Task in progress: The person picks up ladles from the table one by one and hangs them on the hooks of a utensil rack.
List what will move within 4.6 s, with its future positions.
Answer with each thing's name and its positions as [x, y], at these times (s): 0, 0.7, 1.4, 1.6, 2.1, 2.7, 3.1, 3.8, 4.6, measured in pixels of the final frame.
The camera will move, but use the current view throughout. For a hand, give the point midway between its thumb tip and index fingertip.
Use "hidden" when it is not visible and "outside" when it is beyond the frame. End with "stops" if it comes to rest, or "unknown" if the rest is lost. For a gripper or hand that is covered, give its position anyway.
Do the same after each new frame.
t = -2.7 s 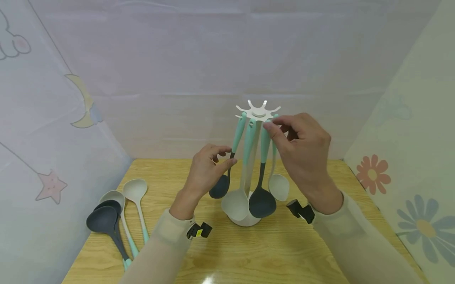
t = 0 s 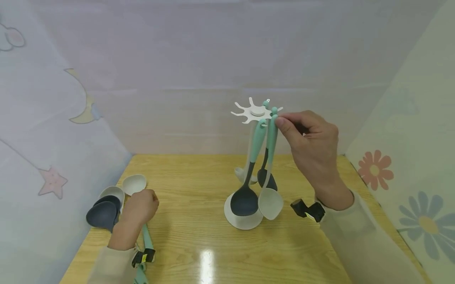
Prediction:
white ladle with mint handle: [137, 192] [142, 210] [171, 195] [179, 191] [202, 182] [223, 172] [228, 170] [231, 169] [232, 168]

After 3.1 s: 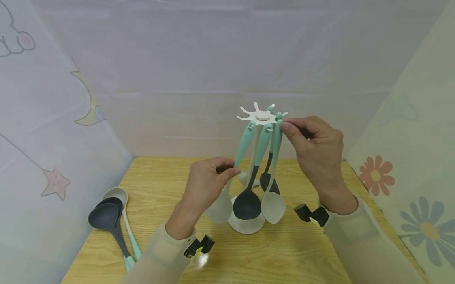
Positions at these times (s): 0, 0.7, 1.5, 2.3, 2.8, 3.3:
dark ladle with mint handle: [119, 239] [119, 239] [119, 239] [127, 222] [131, 215] [138, 198]
left hand: [244, 170] [246, 168] [150, 218] unknown

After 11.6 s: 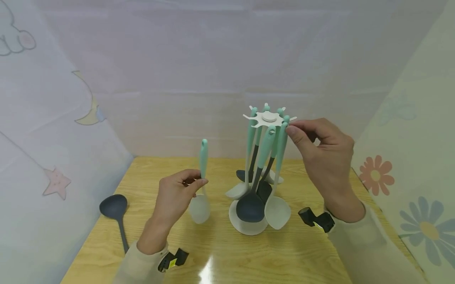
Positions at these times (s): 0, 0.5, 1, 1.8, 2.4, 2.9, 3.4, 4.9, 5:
white ladle with mint handle: [203, 183] [224, 172] [235, 171] [239, 173] stops
dark ladle with mint handle: [122, 231] [122, 231] [122, 231] [122, 231] [122, 231] [124, 234] [126, 235] [195, 178] [200, 173]
left hand: [210, 179] [233, 171] [246, 169] [248, 170] [176, 209] [131, 235] [138, 246] [202, 171] [207, 166]

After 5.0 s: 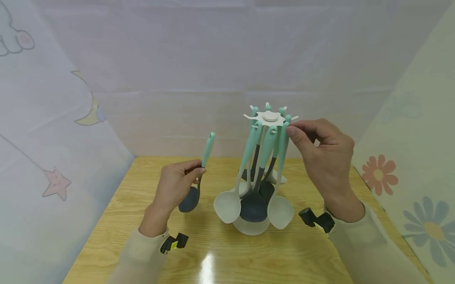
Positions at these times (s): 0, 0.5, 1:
dark ladle with mint handle: [200, 174] [220, 159] [228, 155]
left hand: [208, 166] [228, 153] [236, 150]

